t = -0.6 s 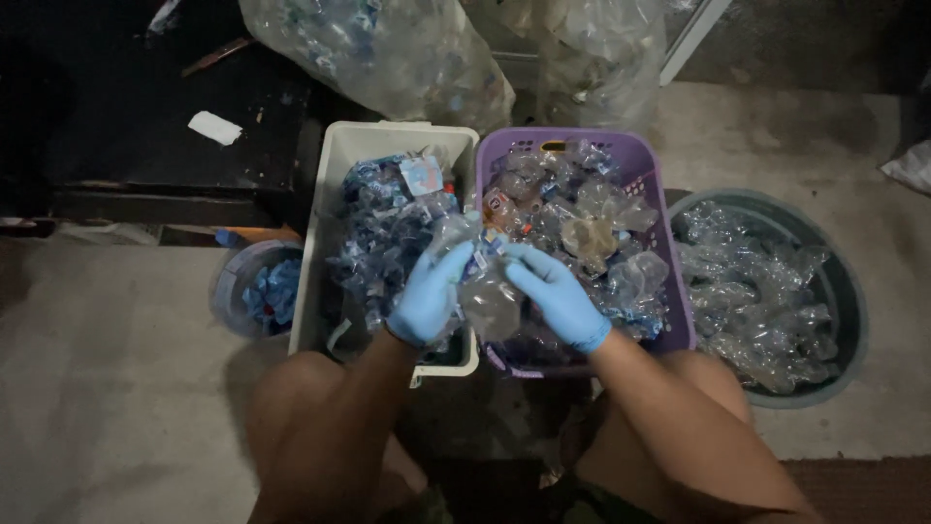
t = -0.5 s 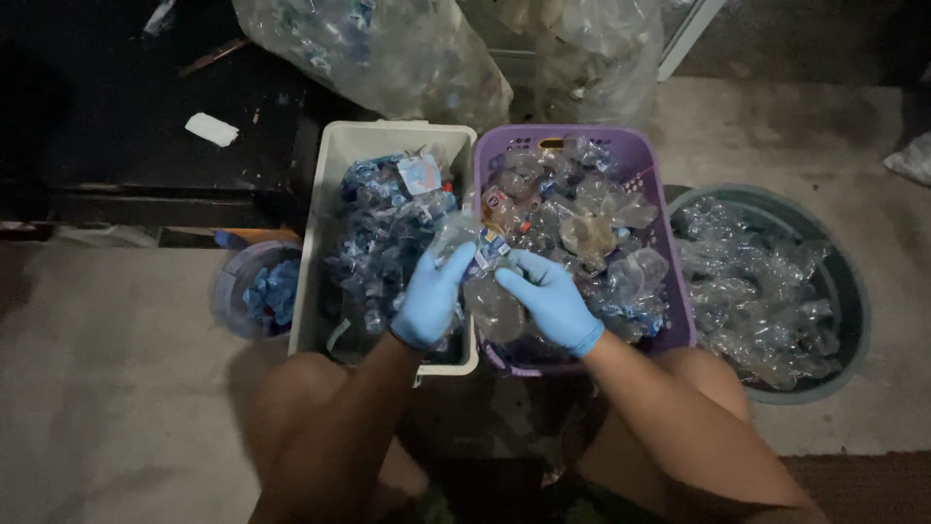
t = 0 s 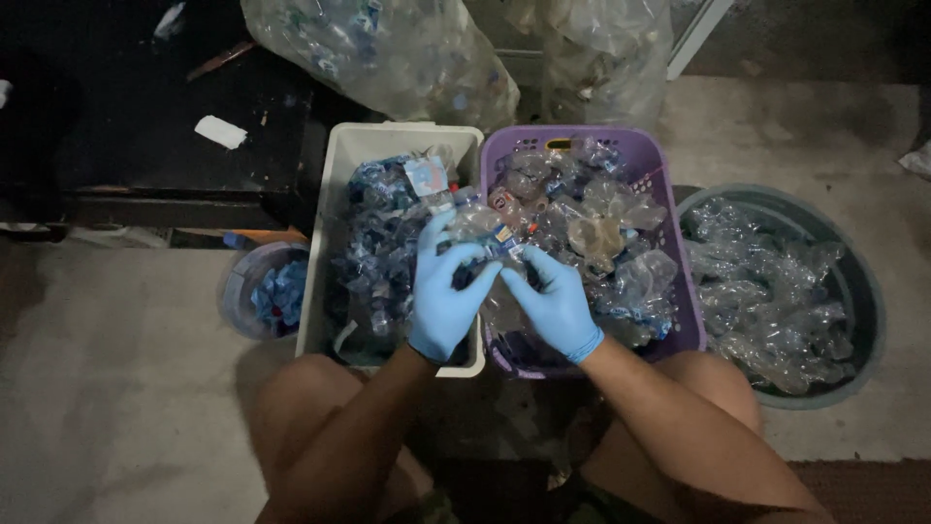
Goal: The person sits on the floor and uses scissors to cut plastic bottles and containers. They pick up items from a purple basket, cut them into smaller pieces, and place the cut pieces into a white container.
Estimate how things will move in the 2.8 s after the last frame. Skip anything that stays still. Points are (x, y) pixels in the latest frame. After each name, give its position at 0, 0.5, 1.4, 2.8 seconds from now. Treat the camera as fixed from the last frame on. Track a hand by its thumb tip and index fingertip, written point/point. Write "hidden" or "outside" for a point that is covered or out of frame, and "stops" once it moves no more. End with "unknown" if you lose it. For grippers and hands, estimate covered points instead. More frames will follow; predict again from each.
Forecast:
left hand: (499, 259)/(482, 249) (479, 251)/(474, 255) (482, 240)/(473, 231) (497, 262)/(492, 242)
right hand: (505, 270)/(505, 256) (495, 274)/(501, 269) (518, 255)/(516, 227) (517, 280)/(505, 245)

